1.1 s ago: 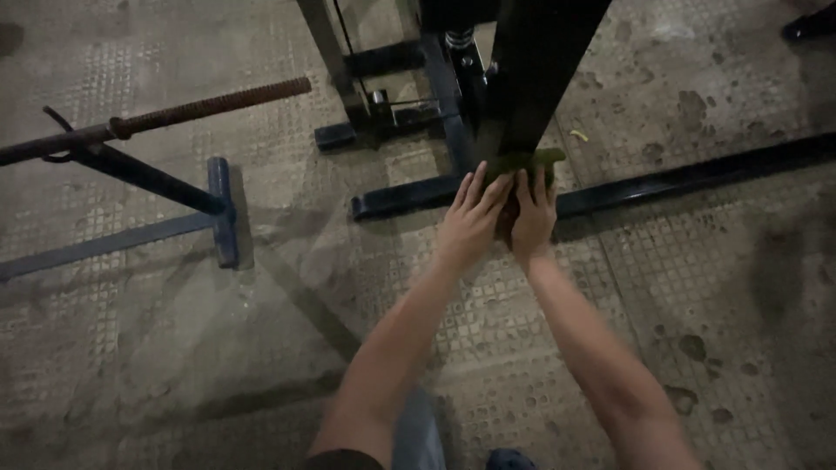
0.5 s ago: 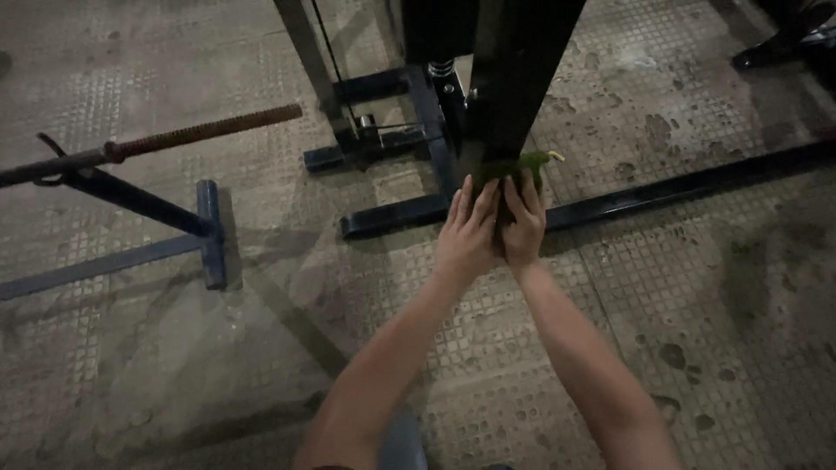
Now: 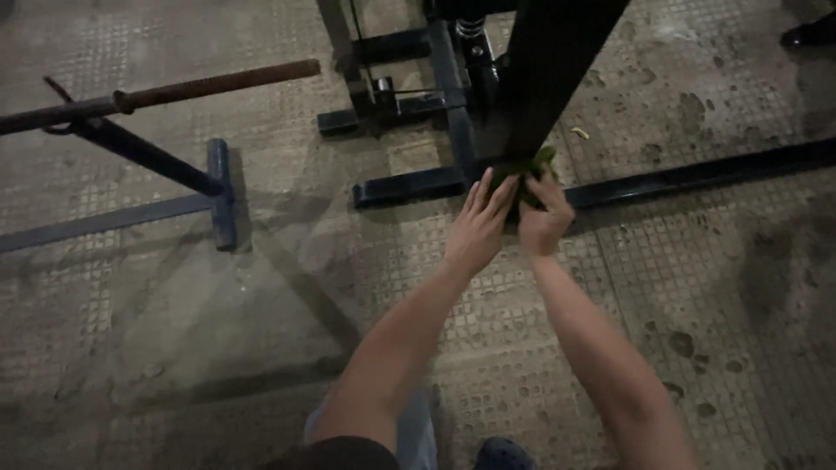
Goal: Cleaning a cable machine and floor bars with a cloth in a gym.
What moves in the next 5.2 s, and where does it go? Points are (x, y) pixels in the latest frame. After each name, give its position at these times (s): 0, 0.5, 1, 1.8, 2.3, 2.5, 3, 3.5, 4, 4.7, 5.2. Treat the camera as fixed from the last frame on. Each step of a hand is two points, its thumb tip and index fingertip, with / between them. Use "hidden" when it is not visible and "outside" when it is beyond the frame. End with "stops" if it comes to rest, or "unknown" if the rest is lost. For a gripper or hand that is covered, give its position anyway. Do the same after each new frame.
green cleaning cloth: (528, 171) (511, 188) (505, 205) (515, 200) (511, 191) (503, 182) (495, 198) (441, 165) (445, 164) (448, 177) (443, 174)
left hand: (496, 219)/(512, 185) (481, 229)/(500, 201) (483, 240)/(497, 215) (487, 236)/(497, 213) (485, 226)/(497, 200) (479, 221)/(484, 202) (465, 232)/(485, 204) (427, 181)/(440, 161) (423, 188)/(436, 168) (408, 193)/(425, 179) (416, 190)/(436, 173)
right hand: (519, 189)/(523, 174) (512, 197)/(519, 184) (500, 203)/(516, 186) (510, 209)/(513, 205) (510, 202)/(510, 193) (506, 198)/(504, 188) (495, 204)/(500, 195) (446, 181)/(446, 169) (435, 153)/(449, 155) (444, 217)/(452, 199) (440, 193)/(460, 179)

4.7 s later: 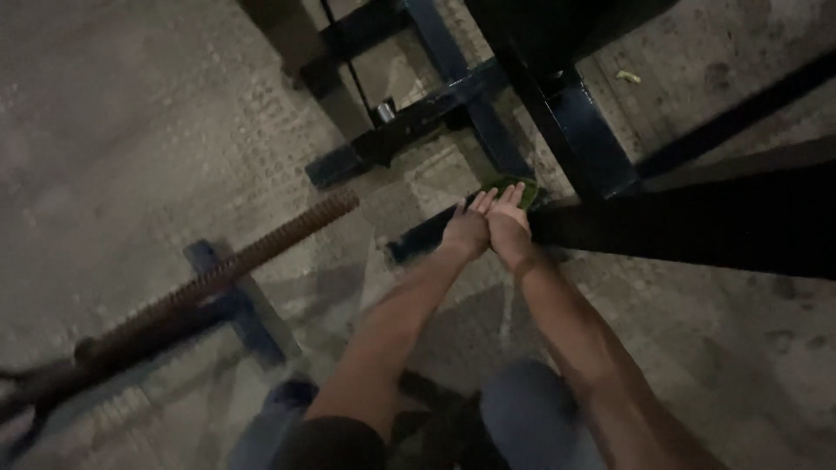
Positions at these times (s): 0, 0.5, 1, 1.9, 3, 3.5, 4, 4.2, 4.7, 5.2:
green cleaning cloth: (511, 192) (510, 197) (521, 189) (509, 209) (438, 250) (408, 256) (409, 230) (397, 229) (425, 209) (421, 249)
left hand: (488, 240)/(494, 212) (488, 226)/(503, 200) (495, 222)/(514, 192) (475, 240)/(490, 212) (416, 287)/(431, 256) (392, 299)/(397, 263) (393, 285)/(399, 246) (398, 288)/(393, 248) (411, 262)/(415, 217) (406, 225)/(409, 201)
right hand: (521, 233)/(514, 204) (520, 222)/(530, 193) (528, 209)/(538, 179) (490, 230)/(507, 202) (429, 276)/(436, 244) (406, 283)/(409, 248) (410, 263)/(406, 228) (407, 270)/(398, 228) (415, 230)/(420, 197) (424, 221)/(430, 221)

